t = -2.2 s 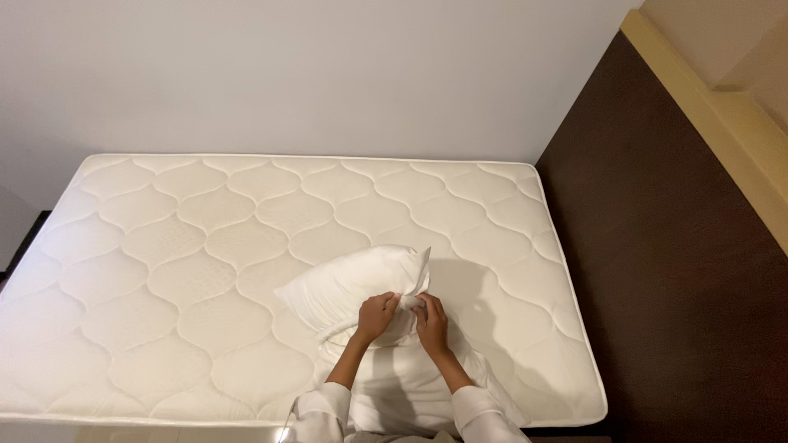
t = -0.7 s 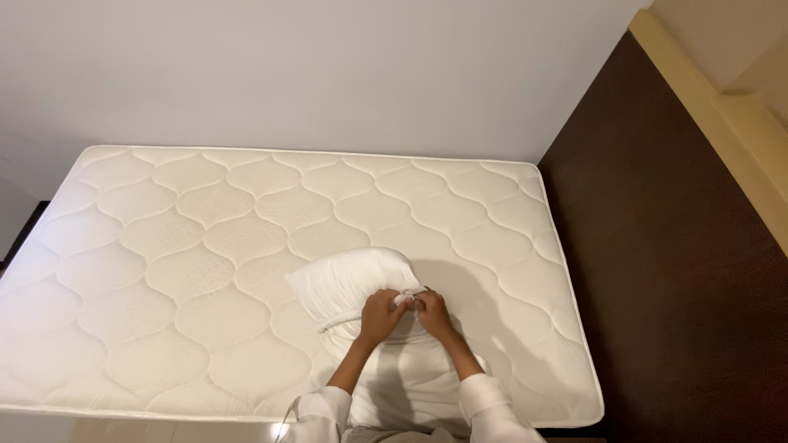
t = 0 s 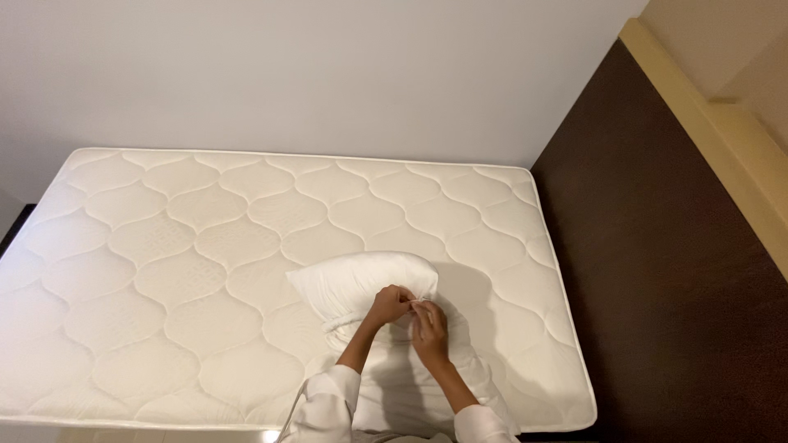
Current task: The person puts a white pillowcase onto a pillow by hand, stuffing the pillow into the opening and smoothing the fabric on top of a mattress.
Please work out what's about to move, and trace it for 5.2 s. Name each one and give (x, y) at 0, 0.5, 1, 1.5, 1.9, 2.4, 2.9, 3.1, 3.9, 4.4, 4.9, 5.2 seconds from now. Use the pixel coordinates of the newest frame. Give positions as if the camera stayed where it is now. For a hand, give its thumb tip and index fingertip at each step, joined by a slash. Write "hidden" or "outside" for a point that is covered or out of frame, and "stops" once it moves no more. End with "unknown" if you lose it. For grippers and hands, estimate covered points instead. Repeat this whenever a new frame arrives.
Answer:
white pillow: (396, 347) (402, 343) (404, 342) (411, 341) (416, 341) (419, 343) (419, 345) (429, 344) (439, 342) (444, 344) (445, 347) (442, 341)
white pillowcase: (364, 285) (374, 279) (384, 279) (392, 279) (402, 277) (407, 283) (409, 285) (418, 283) (441, 283) (446, 280) (454, 278) (460, 278)
left hand: (418, 303)/(416, 303) (409, 313)/(408, 286) (414, 285)/(415, 291) (426, 298)/(420, 311) (408, 311)/(409, 302) (418, 297)/(409, 313) (421, 307)/(420, 322) (417, 315)/(413, 304) (430, 304)/(413, 317) (412, 318)/(412, 300) (418, 304)/(419, 303) (418, 293)/(398, 302)
right hand: (420, 311)/(420, 301) (420, 306)/(422, 295) (428, 302)/(428, 293) (433, 303)/(425, 300) (431, 303)/(429, 303) (444, 309)/(433, 303) (431, 309)/(424, 309) (437, 301)/(435, 305) (433, 315)/(426, 302) (448, 307)/(435, 298) (461, 304)/(450, 298) (437, 310)/(426, 301)

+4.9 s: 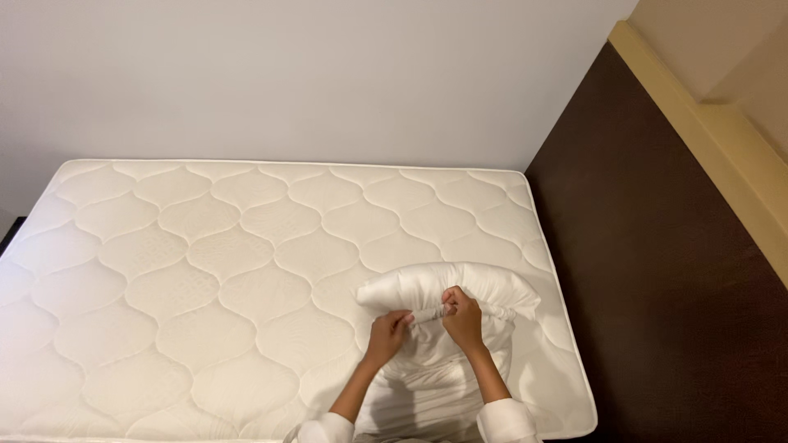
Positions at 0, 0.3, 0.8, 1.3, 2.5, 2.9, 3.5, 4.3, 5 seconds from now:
white pillowcase: (448, 287) (454, 286) (451, 283) (456, 283) (461, 286) (462, 276) (473, 280) (468, 283) (463, 288)
left hand: (412, 314)/(414, 313) (412, 303)/(392, 313) (407, 314)/(406, 307) (400, 316)/(404, 303) (401, 312)/(399, 300) (404, 302)/(404, 291) (411, 306)/(396, 318) (407, 319)/(408, 314) (408, 334)/(402, 331)
right hand: (455, 313)/(444, 307) (431, 320)/(420, 311) (429, 309)/(422, 311) (438, 304)/(448, 308) (428, 299)/(433, 314) (431, 297)/(428, 298) (421, 307)/(415, 312) (413, 309)/(411, 314) (414, 324)/(408, 321)

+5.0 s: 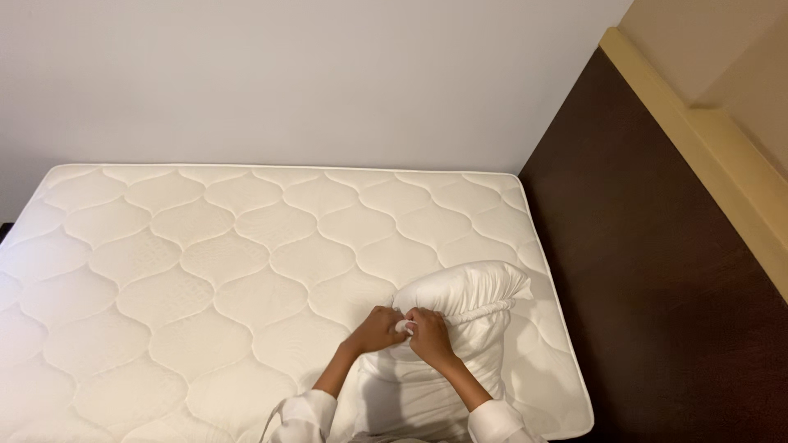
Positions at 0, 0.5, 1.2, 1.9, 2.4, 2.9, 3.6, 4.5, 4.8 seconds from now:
white pillowcase: (462, 290) (464, 293) (459, 297) (460, 294) (464, 294) (468, 293) (468, 307) stops
left hand: (408, 336)/(402, 333) (391, 324)/(398, 311) (411, 317)/(386, 328) (417, 312)/(411, 317) (419, 323)/(425, 319) (414, 319)/(423, 308) (437, 333)/(432, 314) (437, 308)/(430, 318) (455, 332)/(426, 284)
right hand: (413, 326)/(408, 323) (408, 328)/(408, 324) (418, 339)/(411, 331) (416, 330)/(423, 319) (426, 320)/(430, 330) (433, 327)/(436, 314) (437, 323)/(431, 331) (453, 322)/(450, 313) (455, 314)/(455, 313)

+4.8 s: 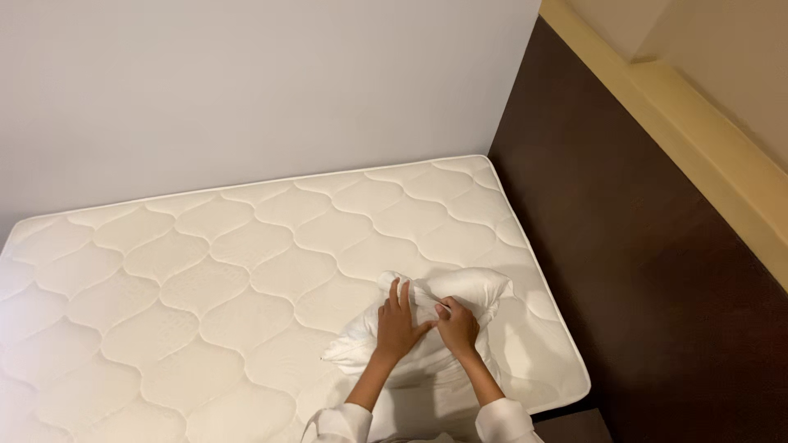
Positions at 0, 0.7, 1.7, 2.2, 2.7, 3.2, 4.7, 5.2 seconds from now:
white pillowcase: (451, 290) (453, 286) (450, 273) (453, 253) (470, 251) (483, 283) stops
left hand: (439, 323)/(404, 281) (423, 315)/(428, 285) (419, 325)/(434, 301) (420, 321)/(432, 304) (404, 328)/(414, 311) (403, 327)/(407, 305) (358, 332)/(351, 316) (361, 337)/(359, 330)
right hand: (438, 305)/(439, 304) (428, 321)/(432, 311) (445, 302)/(446, 282) (472, 286)/(476, 272) (499, 280)/(508, 267) (427, 308)/(414, 304) (362, 328)/(356, 323) (360, 335)/(358, 332)

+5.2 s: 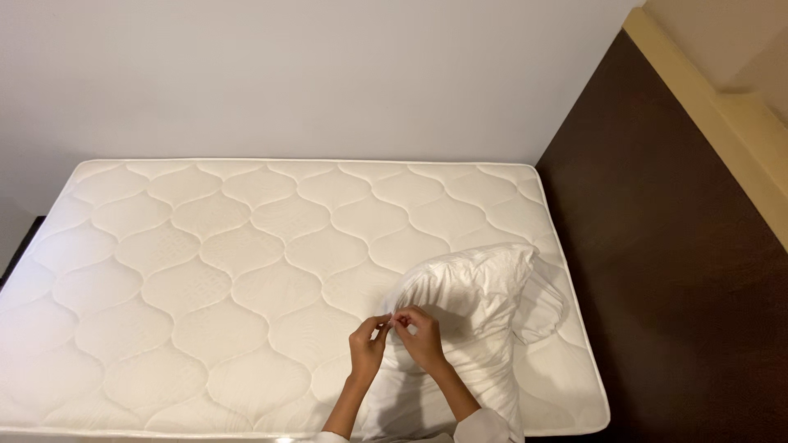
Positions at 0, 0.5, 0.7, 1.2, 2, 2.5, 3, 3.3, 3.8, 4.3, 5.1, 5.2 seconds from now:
white pillow: (451, 345) (449, 344) (448, 344) (450, 340) (439, 345) (433, 349) (436, 353) (437, 351) (433, 346) (432, 326) stops
left hand: (392, 324)/(391, 317) (389, 328)/(390, 323) (382, 326)/(385, 325) (404, 320)/(393, 302) (385, 323)/(389, 323) (396, 311)/(390, 302) (432, 314)/(435, 310) (432, 313)/(435, 309) (428, 309)/(430, 305) (434, 336)/(440, 340) (418, 318)/(416, 312) (423, 330)/(421, 312)
right hand: (392, 322)/(392, 319) (410, 302)/(417, 305) (418, 293)/(423, 299) (420, 309)/(430, 319) (470, 296)/(479, 308) (453, 311)/(461, 324) (449, 319)/(459, 334) (478, 309)/(484, 322) (505, 314)/(508, 316) (445, 313)/(450, 317) (465, 315)/(448, 303) (446, 320)/(470, 318)

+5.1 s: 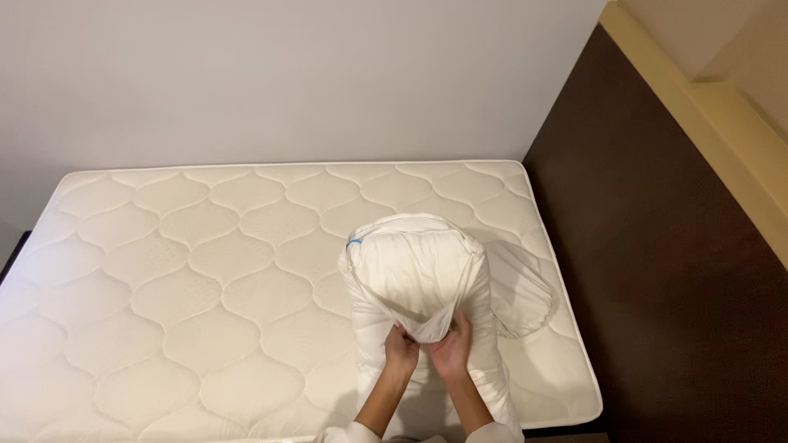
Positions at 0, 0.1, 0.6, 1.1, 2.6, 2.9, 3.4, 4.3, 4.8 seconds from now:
white pillow: (422, 325) (424, 325) (425, 325) (424, 322) (359, 326) (358, 328) (355, 325) (358, 326) (351, 325)
left hand: (409, 319)/(406, 313) (414, 330)/(411, 312) (400, 316)/(404, 335) (399, 323)/(403, 335) (405, 338)/(406, 347) (409, 356)/(407, 346) (410, 347)/(409, 355) (436, 365)/(434, 359) (425, 348)/(421, 351)
right hand: (453, 314)/(437, 302) (435, 319)/(459, 317) (455, 322)/(458, 310) (427, 316)/(411, 305) (413, 343)/(414, 340) (428, 348)/(426, 352) (420, 357)/(423, 355) (437, 358)/(437, 344) (433, 361)/(434, 359)

